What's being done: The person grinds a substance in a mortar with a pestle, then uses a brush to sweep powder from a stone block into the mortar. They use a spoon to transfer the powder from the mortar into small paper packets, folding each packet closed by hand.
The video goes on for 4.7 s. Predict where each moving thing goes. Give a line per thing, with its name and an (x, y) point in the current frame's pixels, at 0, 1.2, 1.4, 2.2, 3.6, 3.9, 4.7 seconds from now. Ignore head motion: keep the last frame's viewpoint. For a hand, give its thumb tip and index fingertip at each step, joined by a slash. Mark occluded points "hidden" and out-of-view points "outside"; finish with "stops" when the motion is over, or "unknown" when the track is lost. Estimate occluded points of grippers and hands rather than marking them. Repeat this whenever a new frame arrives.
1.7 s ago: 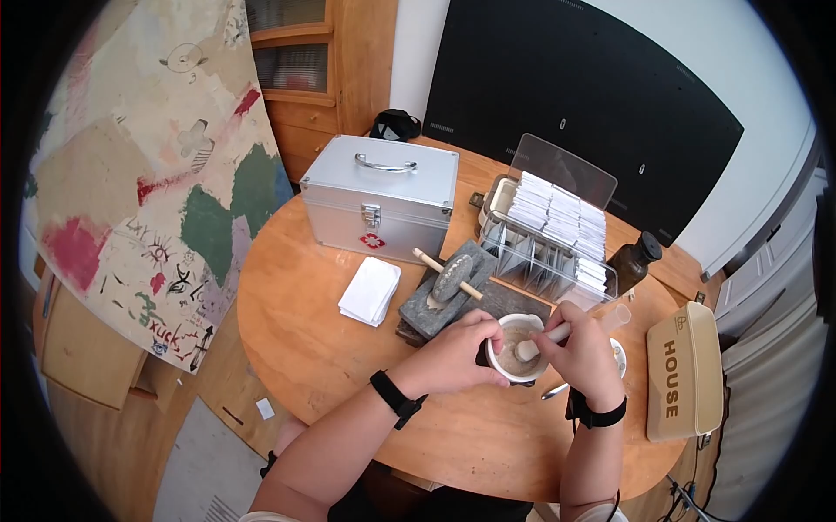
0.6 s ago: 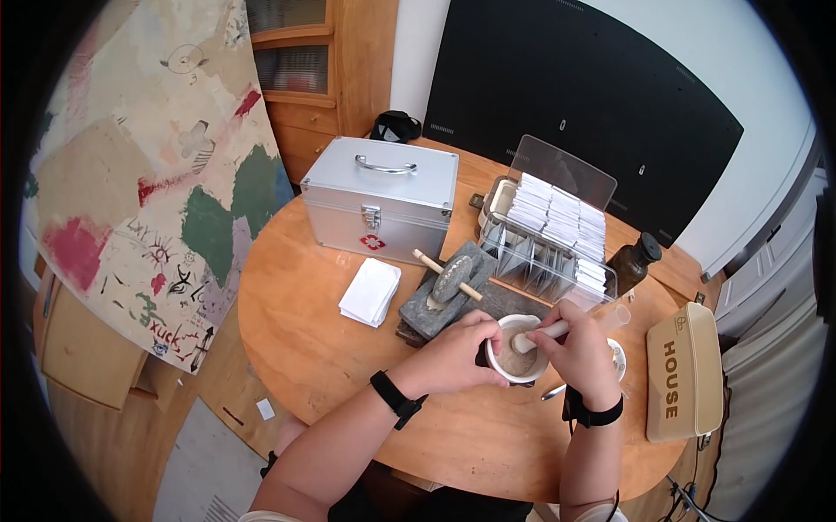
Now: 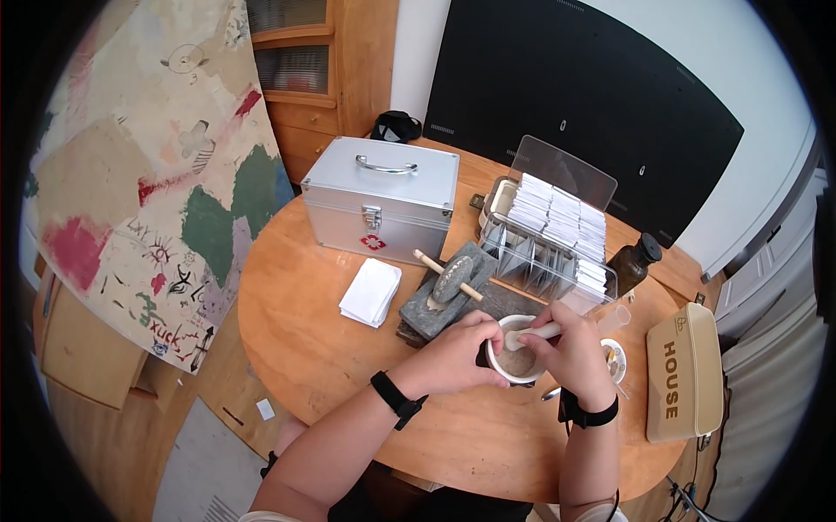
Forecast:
white ceramic pestle: (533, 334) (539, 352) (538, 336) (529, 351) (537, 351) (526, 342) (526, 339)

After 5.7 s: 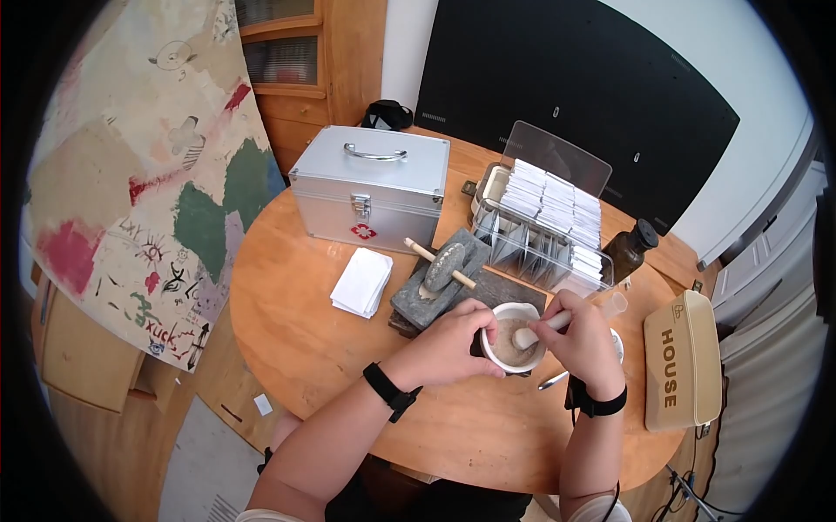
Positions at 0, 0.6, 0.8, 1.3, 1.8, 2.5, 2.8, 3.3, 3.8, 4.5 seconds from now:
white ceramic pestle: (542, 329) (520, 326) (537, 336) (538, 321) (526, 321) (521, 337) (515, 324) (514, 331) (517, 333) (537, 331)
right hand: (533, 326)/(547, 323) (514, 328)/(530, 323) (528, 333)/(543, 326) (524, 322)/(541, 317) (521, 320)/(536, 317) (519, 334)/(525, 321) (516, 328)/(517, 315) (511, 336)/(510, 307) (513, 336)/(516, 309) (527, 328)/(546, 317)

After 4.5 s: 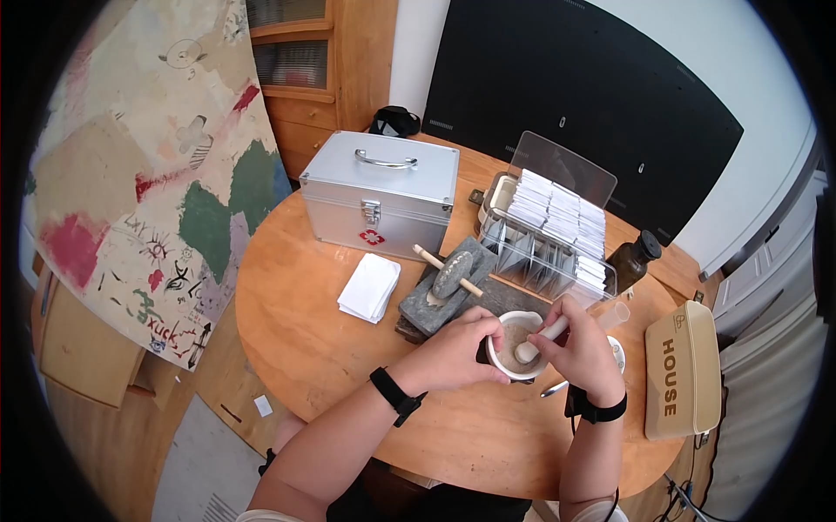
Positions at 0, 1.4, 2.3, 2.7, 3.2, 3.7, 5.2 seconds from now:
right hand: (532, 336)/(551, 326) (532, 343)/(548, 334) (527, 351)/(545, 340) (521, 342)/(541, 334) (525, 346)/(543, 337) (523, 347)/(541, 337) (519, 346)/(536, 334)

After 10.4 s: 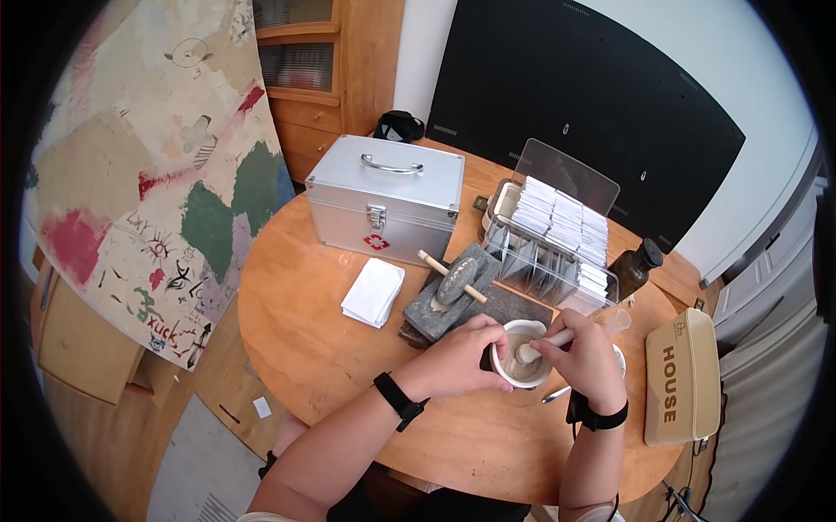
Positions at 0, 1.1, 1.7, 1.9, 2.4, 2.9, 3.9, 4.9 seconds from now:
white ceramic pestle: (545, 345) (532, 343) (548, 351) (531, 342) (531, 344) (543, 351) (529, 352) (530, 350)
left hand: (504, 390)/(498, 356) (504, 389)/(498, 355) (505, 389)/(498, 355) (505, 389)/(498, 354) (508, 386)/(503, 339) (506, 388)/(501, 343) (505, 389)/(499, 351) (505, 390)/(499, 350)
right hand: (534, 348)/(550, 343) (527, 345)/(543, 340) (535, 352)/(550, 346) (525, 347)/(541, 341) (522, 340)/(531, 330) (575, 299)/(550, 339) (540, 308)/(540, 337) (518, 330)/(540, 341)

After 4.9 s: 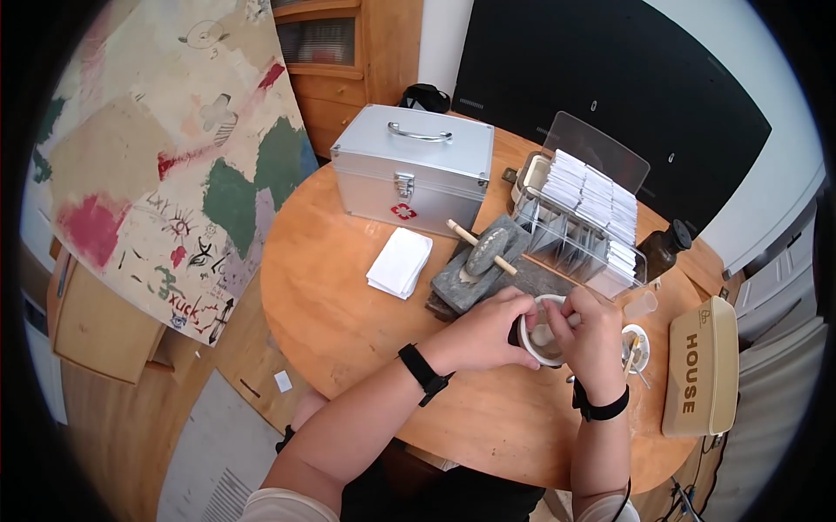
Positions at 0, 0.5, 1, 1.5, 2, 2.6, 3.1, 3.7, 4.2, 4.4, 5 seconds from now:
left hand: (531, 368)/(527, 326) (530, 366)/(527, 326) (531, 366)/(526, 325) (533, 367)/(528, 325) (532, 367)/(533, 318) (534, 367)/(530, 323) (535, 366)/(530, 311) stops
right hand: (547, 305)/(569, 317) (563, 297)/(582, 312) (557, 297)/(571, 310) (549, 299)/(553, 320) (542, 307)/(546, 327) (546, 302)/(545, 321) (544, 297)/(549, 318) (547, 297)/(551, 316) (548, 296)/(553, 314) (552, 292)/(554, 311) (553, 292)/(561, 312)

